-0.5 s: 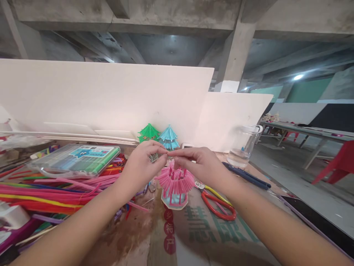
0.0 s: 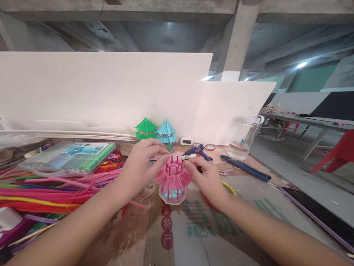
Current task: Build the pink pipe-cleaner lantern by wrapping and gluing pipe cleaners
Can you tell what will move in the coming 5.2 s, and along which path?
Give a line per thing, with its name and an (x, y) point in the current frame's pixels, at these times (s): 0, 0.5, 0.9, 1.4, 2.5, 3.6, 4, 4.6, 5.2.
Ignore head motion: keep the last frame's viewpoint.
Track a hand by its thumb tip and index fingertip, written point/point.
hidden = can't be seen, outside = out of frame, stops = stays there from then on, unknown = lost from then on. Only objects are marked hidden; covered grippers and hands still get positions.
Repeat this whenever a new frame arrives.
left hand: (167, 153)/(168, 158) (171, 161)/(174, 159) (172, 165)/(174, 161) (172, 163)/(173, 164) (174, 165)/(174, 159) (153, 142)/(148, 153) (176, 166)/(163, 175) (165, 150)/(163, 157) (166, 169)/(165, 144)
right hand: (185, 163)/(183, 171) (177, 171)/(171, 171) (174, 170)/(169, 171) (175, 171)/(169, 172) (175, 170)/(169, 171) (201, 143)/(199, 150) (196, 146)/(192, 151) (182, 183)/(174, 193) (207, 146)/(199, 147)

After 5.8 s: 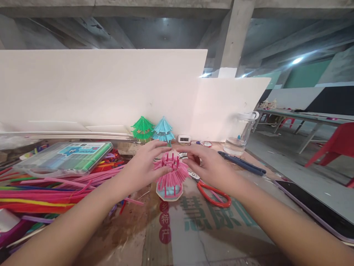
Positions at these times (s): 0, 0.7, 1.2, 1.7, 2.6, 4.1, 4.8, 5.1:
left hand: (173, 167)/(172, 151) (170, 165)/(172, 155) (167, 163)/(171, 155) (168, 163)/(171, 155) (167, 163)/(171, 158) (168, 161)/(168, 162) (170, 163)/(170, 164) (159, 145)/(160, 152)
right hand: (186, 157)/(176, 153) (181, 159)/(179, 166) (201, 138)/(196, 143) (176, 167)/(169, 164) (188, 147)/(189, 155) (171, 169)/(165, 172) (171, 169)/(166, 173) (171, 169)/(167, 175)

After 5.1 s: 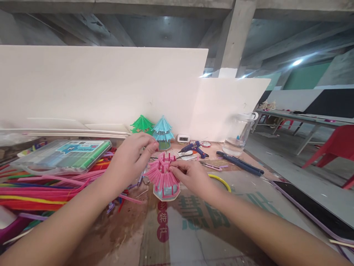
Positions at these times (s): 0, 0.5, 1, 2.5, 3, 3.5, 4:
pink pipe-cleaner lantern: (165, 177) (165, 177) (167, 179) (172, 181) stops
left hand: (158, 144)/(159, 151) (164, 170)/(166, 146) (170, 173)/(172, 150) (171, 170)/(176, 164) (172, 168)/(171, 165) (177, 169)/(177, 172) (176, 170)/(178, 172)
right hand: (170, 168)/(166, 174) (176, 162)/(166, 159) (175, 163)/(169, 163) (175, 165)/(173, 167) (176, 164)/(174, 167) stops

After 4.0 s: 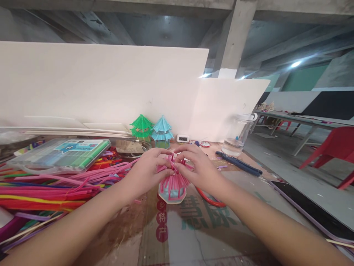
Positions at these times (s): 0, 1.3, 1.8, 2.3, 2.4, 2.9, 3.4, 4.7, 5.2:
pink pipe-cleaner lantern: (173, 180) (172, 175) (171, 174) (176, 178) (174, 178) (169, 175) (167, 178) stops
left hand: (176, 170)/(177, 172) (165, 161)/(169, 158) (169, 172)/(168, 151) (168, 184)/(176, 161) (169, 180)/(172, 160) (167, 174)/(168, 158) (149, 143)/(149, 154) (135, 144)/(134, 142) (121, 152)/(124, 151)
right hand: (176, 161)/(174, 164) (181, 170)/(176, 169) (180, 170)/(177, 170) (178, 173)/(175, 170) (179, 172)/(175, 169) (181, 172)/(175, 168) (182, 174)/(175, 170) (213, 151)/(227, 157) (202, 153)/(203, 152)

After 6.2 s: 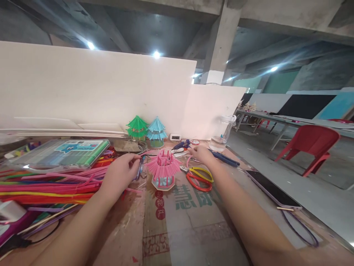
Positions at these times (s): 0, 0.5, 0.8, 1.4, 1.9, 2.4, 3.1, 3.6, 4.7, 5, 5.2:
long pink pipe cleaner: (188, 160) (188, 155) (200, 125) (162, 162) (161, 163) (161, 169) (169, 156) (173, 151) (170, 144) (178, 161) (184, 159)
left hand: (138, 160)/(141, 159) (138, 160)/(140, 160) (137, 157)/(138, 157) (153, 167)/(156, 166) (157, 169)/(156, 171) (155, 168)/(153, 174) (141, 157)/(140, 163) (143, 158)/(142, 163) (142, 157)/(141, 162) (154, 166)/(151, 174) (156, 167)/(152, 175)
right hand: (187, 149)/(188, 148) (181, 149)/(182, 148) (197, 128)/(191, 130) (171, 161)/(165, 162) (171, 165)/(165, 165) (172, 172)/(167, 176) (195, 151)/(188, 156) (198, 144)/(191, 148) (196, 143)/(194, 141) (178, 159)/(172, 151) (176, 164)/(168, 160)

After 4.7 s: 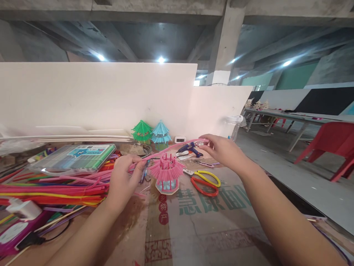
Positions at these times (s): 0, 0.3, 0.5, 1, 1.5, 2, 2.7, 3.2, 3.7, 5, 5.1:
pink pipe-cleaner lantern: (167, 174) (167, 174) (167, 174) (168, 181) stops
long pink pipe cleaner: (171, 148) (180, 165) (186, 162) (185, 149) (188, 151) (189, 152) (170, 163) (173, 149) (218, 166) (218, 173) (218, 173)
left hand: (144, 161)/(144, 165) (156, 169)/(154, 177) (159, 170)/(155, 178) (157, 164)/(152, 173) (159, 167)/(152, 175) (160, 166)/(152, 176) (163, 166)/(163, 170) (170, 157)/(169, 146) (167, 176)/(172, 154) (167, 163)/(171, 164) (167, 163)/(171, 164)
right hand: (199, 146)/(197, 144) (181, 162)/(175, 154) (179, 167)/(171, 163) (176, 166)/(172, 167) (170, 168)/(167, 169) (173, 168)/(169, 169) (175, 166)/(169, 165) (178, 150)/(172, 152) (178, 160)/(174, 164) (176, 163)/(169, 167) (176, 163)/(169, 167)

